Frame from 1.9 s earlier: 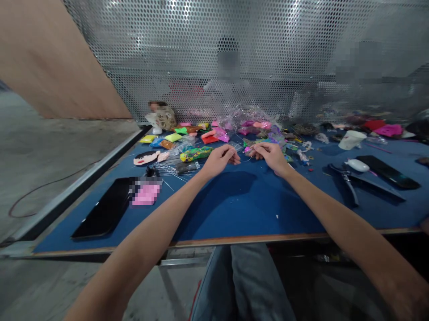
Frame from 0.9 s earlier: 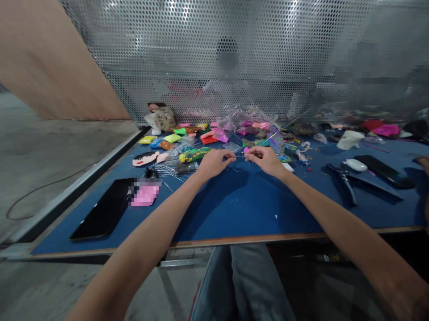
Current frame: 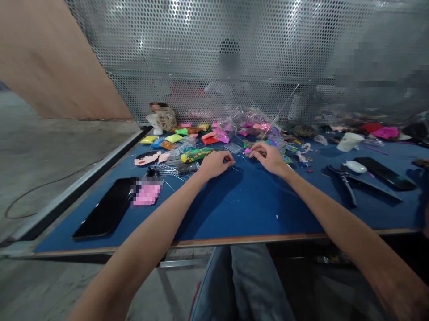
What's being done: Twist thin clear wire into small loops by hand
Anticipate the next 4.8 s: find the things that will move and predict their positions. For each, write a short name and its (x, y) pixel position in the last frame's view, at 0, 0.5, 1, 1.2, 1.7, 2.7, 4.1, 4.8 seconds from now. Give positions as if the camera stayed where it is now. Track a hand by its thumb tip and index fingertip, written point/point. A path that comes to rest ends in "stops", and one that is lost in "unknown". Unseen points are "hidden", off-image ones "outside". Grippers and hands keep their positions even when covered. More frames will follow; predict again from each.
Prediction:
left hand: (234, 162)/(232, 162) (235, 163)/(232, 163) (236, 163)/(232, 164) (237, 163)/(234, 163) (240, 159)/(242, 159) (236, 157)/(239, 157) (240, 160)/(240, 163) (240, 162)/(240, 165)
right hand: (253, 153)/(251, 151) (250, 156)/(249, 154) (248, 156)/(247, 157) (247, 157)/(246, 159) (246, 159)/(246, 161) (247, 157)/(247, 157) (245, 159)/(243, 161) (243, 163)/(242, 163)

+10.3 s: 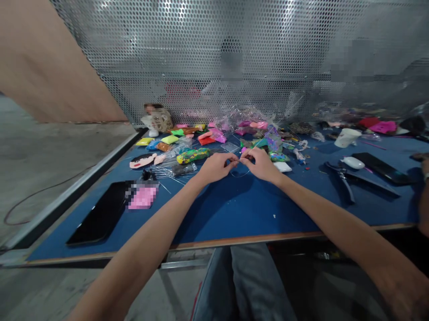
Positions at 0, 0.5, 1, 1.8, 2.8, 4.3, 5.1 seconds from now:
thin clear wire: (239, 165) (240, 162) (240, 162) (241, 161) (239, 164) (233, 168) (225, 162)
left hand: (237, 163)/(239, 164) (239, 162)/(238, 161) (240, 157)/(239, 162) (238, 158)/(239, 154) (237, 161)/(237, 162) (233, 166)/(237, 167) (224, 158)/(226, 163)
right hand: (241, 159)/(242, 162) (242, 158)/(242, 161) (242, 157)/(242, 159) (243, 154)/(247, 161) (240, 159)/(242, 162) (247, 165)/(241, 167) (259, 148)/(258, 150)

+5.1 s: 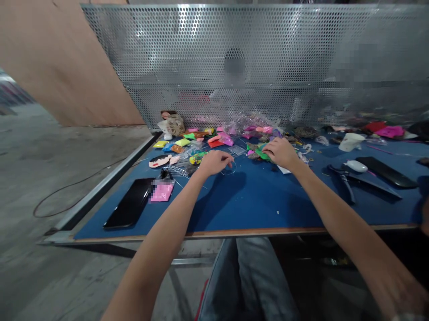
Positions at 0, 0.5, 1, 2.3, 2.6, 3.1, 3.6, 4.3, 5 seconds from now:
thin clear wire: (233, 162) (241, 157) (242, 158) (243, 161) (245, 154) (245, 160) stops
left hand: (232, 159)/(233, 163) (239, 154)/(242, 159) (239, 155)/(238, 160) (241, 159)/(241, 164) (239, 148)/(241, 149) (235, 154)/(237, 149) (236, 159)/(237, 161) (238, 160)/(241, 162) (238, 162)/(243, 164)
right hand: (264, 151)/(263, 152) (254, 149)/(253, 150) (248, 156)/(249, 155) (247, 157)/(249, 155) (250, 155)/(247, 152) stops

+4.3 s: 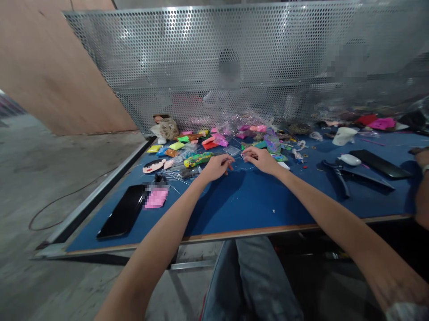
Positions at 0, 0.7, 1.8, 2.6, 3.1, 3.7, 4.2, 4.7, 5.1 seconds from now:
left hand: (232, 161)/(235, 163) (232, 163)/(237, 165) (229, 149)/(234, 142) (230, 149)/(234, 143) (237, 158)/(236, 161) (235, 161)/(238, 152) (242, 170)/(240, 167) (242, 163)/(236, 157) (242, 169)/(239, 159)
right hand: (245, 159)/(242, 155) (244, 158)/(240, 155) (244, 154)/(243, 157) (241, 160)/(239, 163) (242, 156)/(243, 159) (242, 155)/(243, 160) (240, 160)/(241, 164) (241, 159)/(241, 164) (239, 163)/(241, 169)

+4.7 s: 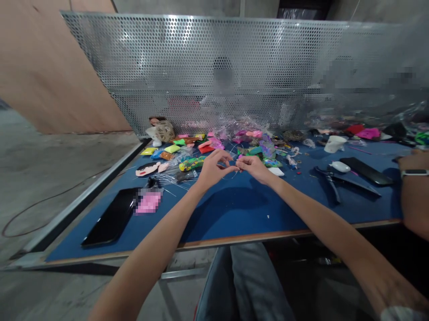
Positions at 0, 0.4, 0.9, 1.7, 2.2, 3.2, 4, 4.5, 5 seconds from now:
left hand: (238, 169)/(232, 163) (238, 174)/(235, 164) (239, 173)/(233, 171) (234, 160)/(228, 170) (236, 164)/(238, 159) (236, 166)/(237, 162) (234, 160)/(227, 169) (232, 165)/(235, 160) (233, 164)/(233, 162)

